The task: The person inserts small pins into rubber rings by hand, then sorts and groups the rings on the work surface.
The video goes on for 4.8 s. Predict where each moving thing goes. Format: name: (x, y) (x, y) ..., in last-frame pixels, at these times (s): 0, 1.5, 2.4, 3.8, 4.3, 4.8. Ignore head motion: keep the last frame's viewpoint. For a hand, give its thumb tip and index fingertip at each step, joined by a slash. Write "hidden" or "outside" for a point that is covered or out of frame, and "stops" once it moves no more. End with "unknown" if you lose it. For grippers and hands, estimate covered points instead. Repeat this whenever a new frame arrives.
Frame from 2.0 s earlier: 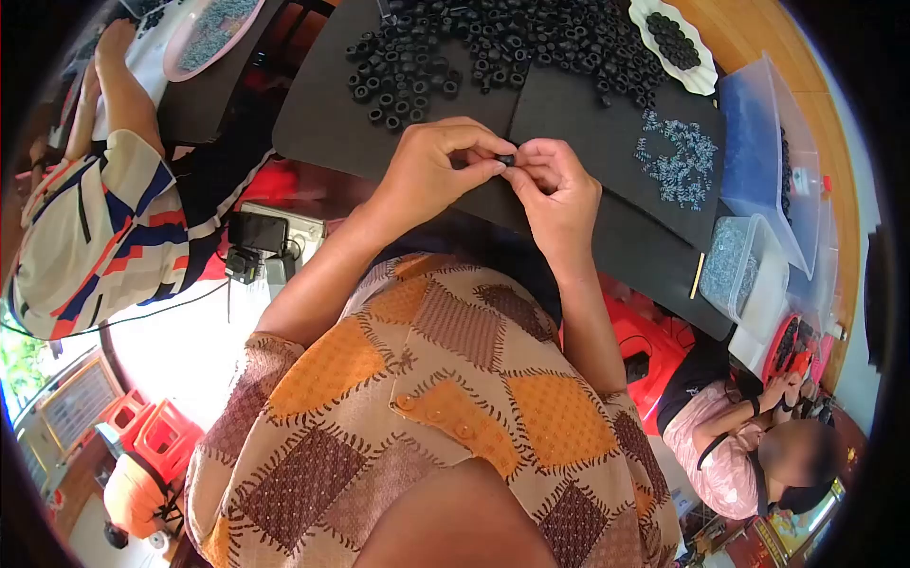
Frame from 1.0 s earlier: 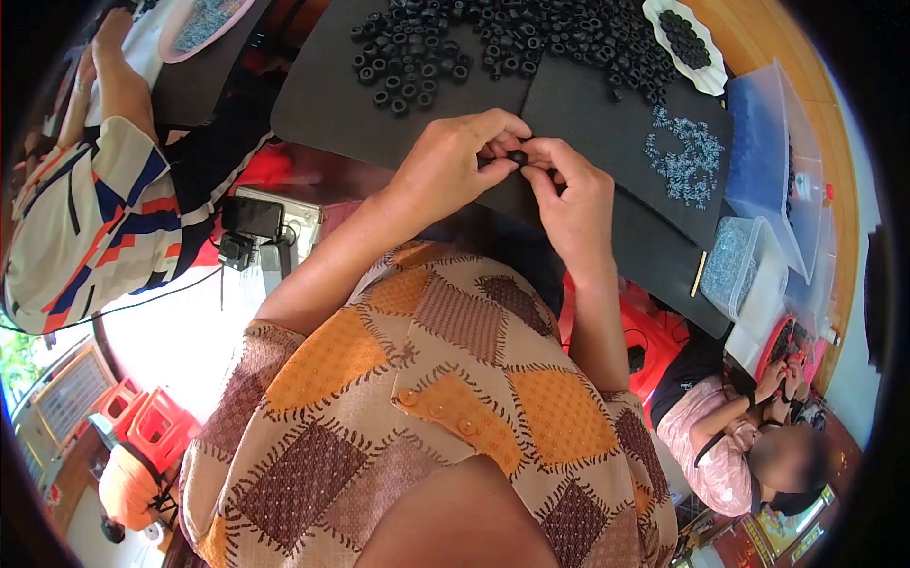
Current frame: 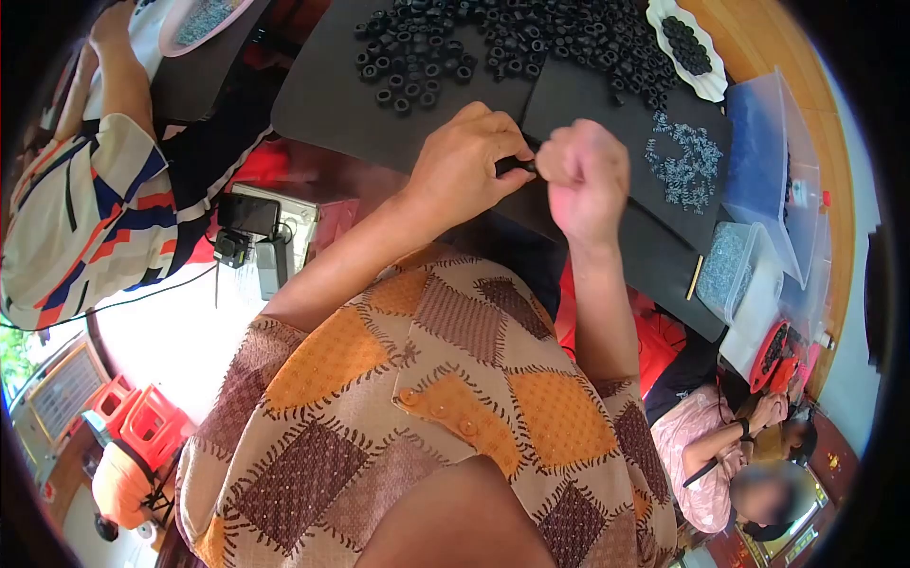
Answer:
black rubber ring: (529, 166) (526, 166) (552, 149) (548, 151) (554, 161) (557, 170)
left hand: (523, 173)/(521, 157) (516, 173)/(518, 159) (531, 139)/(542, 153) (538, 155)/(547, 138) (544, 172)/(547, 159) (546, 176)/(558, 160)
right hand: (574, 137)/(578, 173) (591, 140)/(588, 185) (539, 161)/(546, 130) (553, 162)/(549, 163) (563, 171)/(559, 178) (560, 170)/(539, 184)

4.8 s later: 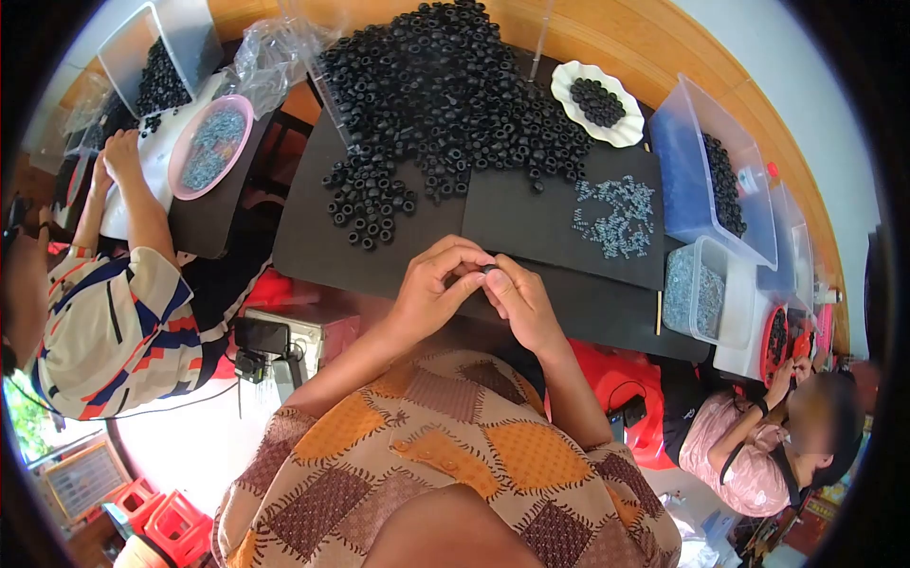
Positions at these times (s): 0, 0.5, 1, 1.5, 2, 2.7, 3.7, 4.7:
black rubber ring: (489, 270) (701, 174) hidden hidden hidden hidden hidden hidden
left hand: (481, 277)/(486, 262) (482, 279)/(491, 254) (477, 274)/(485, 255) (536, 208)/(541, 187) (528, 203)/(524, 192) (470, 218)/(471, 194) (340, 230)/(337, 208) (320, 207)/(332, 199)
right hand: (488, 270)/(480, 283) (694, 179)/(698, 174) (582, 189)/(585, 186) (578, 188)/(578, 180) (588, 184)/(590, 176) (564, 202)/(561, 195) (407, 211)/(398, 193) (498, 167)/(497, 150)

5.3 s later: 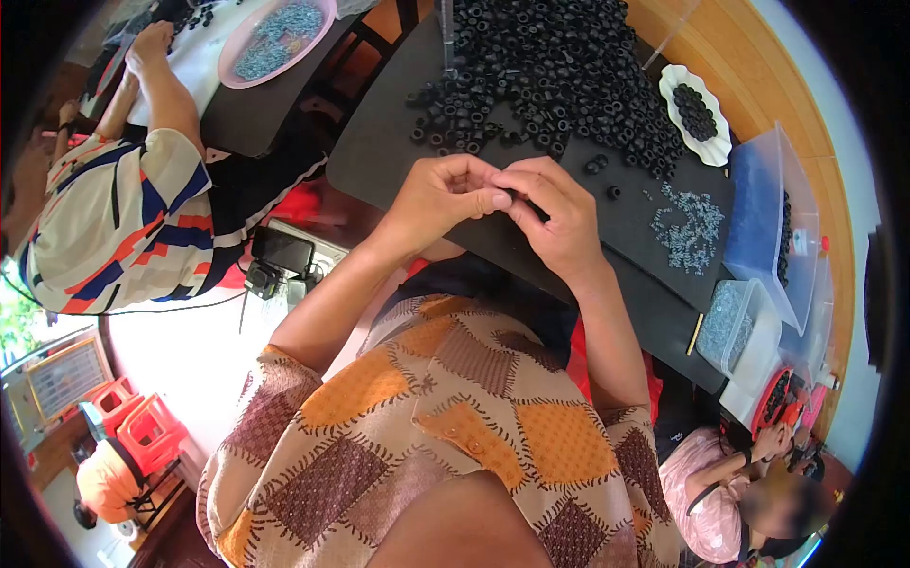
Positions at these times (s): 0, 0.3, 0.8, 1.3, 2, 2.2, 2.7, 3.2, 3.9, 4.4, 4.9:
black rubber ring: (506, 193) (521, 210) (547, 222) (545, 217) (604, 213) (601, 213) (576, 250) (546, 260) (562, 253) (553, 262) (507, 254)
small metal spring pin: hidden hidden hidden hidden hidden hidden hidden hidden (602, 238) (562, 263) (510, 253)
left hand: (502, 197)/(503, 185) (509, 209)/(513, 199) (538, 224)/(532, 216) (534, 221)/(532, 213) (519, 205)/(528, 197) (518, 210)/(534, 203) (528, 244)/(549, 212) (540, 276)/(553, 254) (557, 270)/(572, 245) (547, 275)/(561, 253) (502, 271)/(514, 247)
right hand: (500, 201)/(496, 176) (516, 214)/(519, 197) (533, 231)/(541, 212) (535, 223)/(544, 210) (601, 216)/(602, 204) (602, 220)/(602, 205) (579, 258)/(578, 237) (644, 230)/(648, 224) (606, 241)/(610, 236) (566, 267)/(570, 257) (539, 228)/(544, 220)

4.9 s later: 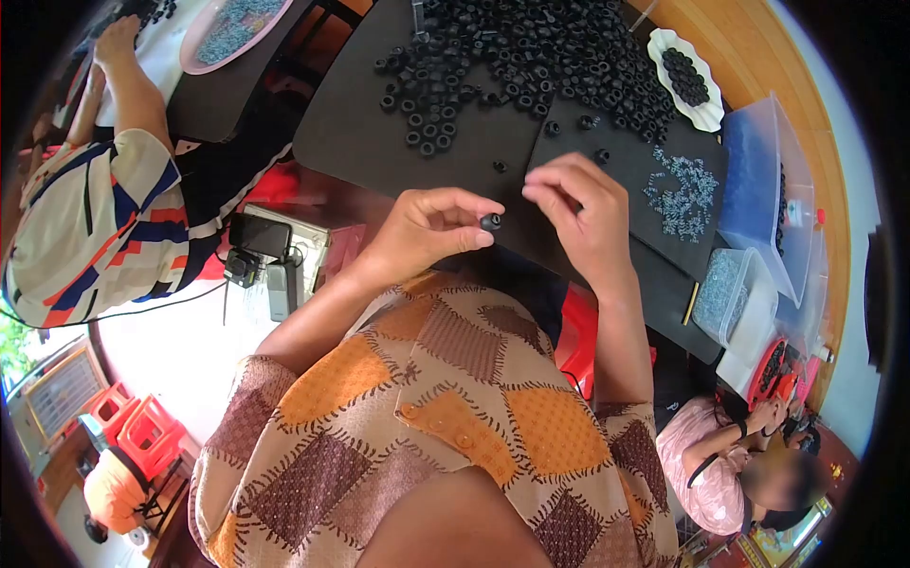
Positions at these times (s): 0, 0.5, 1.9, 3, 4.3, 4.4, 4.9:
black rubber ring: (491, 223) (482, 192) (512, 192) (511, 201) hidden hidden (532, 204)
small black plug: (499, 166) (514, 179) (524, 197) (517, 202) hidden hidden hidden
small metal spring pin: (493, 222) (485, 191) (512, 192) hidden hidden hidden hidden
left hand: (485, 241)/(497, 215) (480, 212)/(487, 180) (507, 206)/(514, 178) (501, 207)/(514, 191) (509, 211)/(512, 195) (505, 209)/(506, 194) (530, 204)/(530, 206)
right hand: (524, 194)/(529, 184) (513, 184)/(519, 177) (525, 206)/(534, 197) (516, 210)/(526, 194) (534, 193)/(536, 224) (509, 186)/(524, 218) (524, 224)/(532, 182)

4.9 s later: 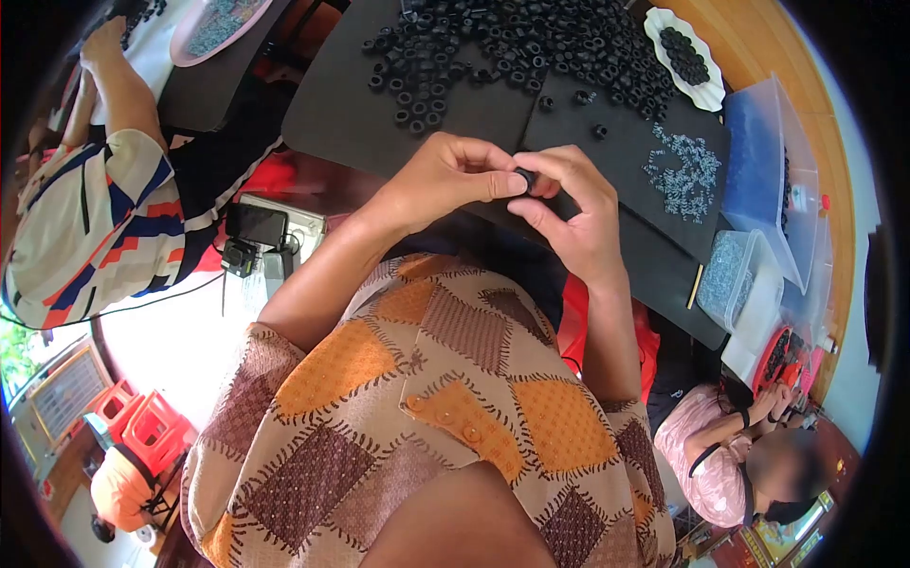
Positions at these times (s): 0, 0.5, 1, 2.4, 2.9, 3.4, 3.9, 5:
black rubber ring: (523, 180) (735, 175) hidden hidden hidden hidden hidden hidden
black rubber ring: (546, 104) (546, 104) (546, 104) (510, 132) (524, 152) (515, 156) (501, 161) (513, 155)
small metal spring pin: hidden hidden hidden hidden (551, 158) (521, 153) (505, 162) hidden
small black plug: hidden hidden hidden hidden hidden hidden (516, 71) (528, 156)
left hand: (521, 179)/(522, 183) (522, 190)/(531, 183) (525, 158)/(534, 135) (509, 146)/(520, 122) (517, 163)/(524, 137) (510, 166)/(514, 143) (497, 175)/(498, 154) (503, 169)/(511, 141)
right hand: (516, 201)/(523, 156) (727, 179)/(742, 161) (667, 123)/(670, 115) (607, 94)/(604, 81) (552, 162)/(560, 151) (530, 159)/(527, 145) (512, 78)/(511, 59) (533, 165)/(538, 151)

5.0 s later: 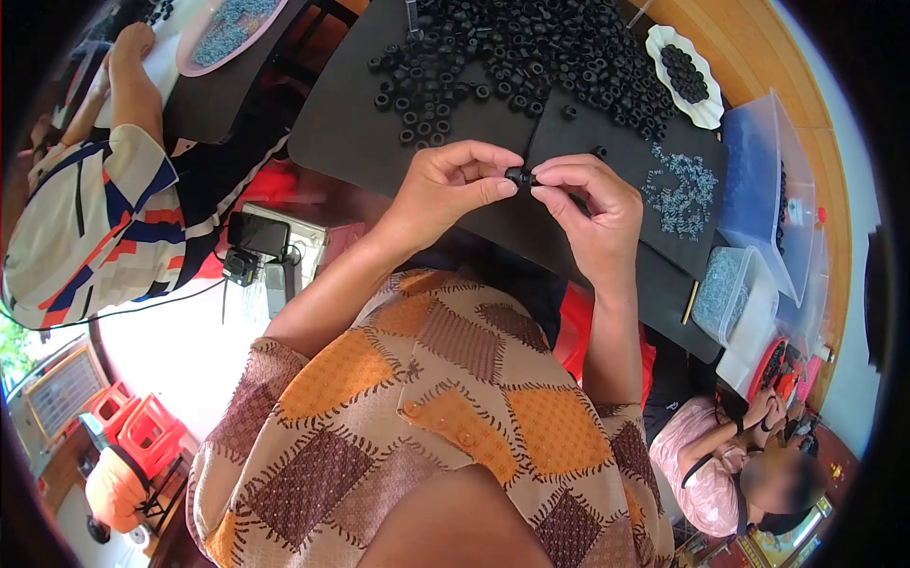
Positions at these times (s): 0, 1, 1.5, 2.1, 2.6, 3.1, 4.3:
black rubber ring: (516, 176) (505, 183) (504, 186) (503, 180) (504, 181) (502, 188) (517, 186)
small black plug: (530, 179) (513, 191) (509, 190) (511, 193) (512, 193) (508, 197) (523, 196)
left hand: (506, 190)/(514, 162) (493, 195)/(508, 171) (489, 193)/(503, 172) (494, 183)/(505, 167) (497, 191)/(504, 171) (492, 195)/(499, 176) (496, 182)/(511, 171)
right hand: (535, 188)/(541, 174) (513, 202)/(521, 190) (508, 200)/(517, 186) (515, 199)/(517, 184) (516, 200)/(517, 185) (509, 204)/(514, 192) (527, 198)/(528, 184)

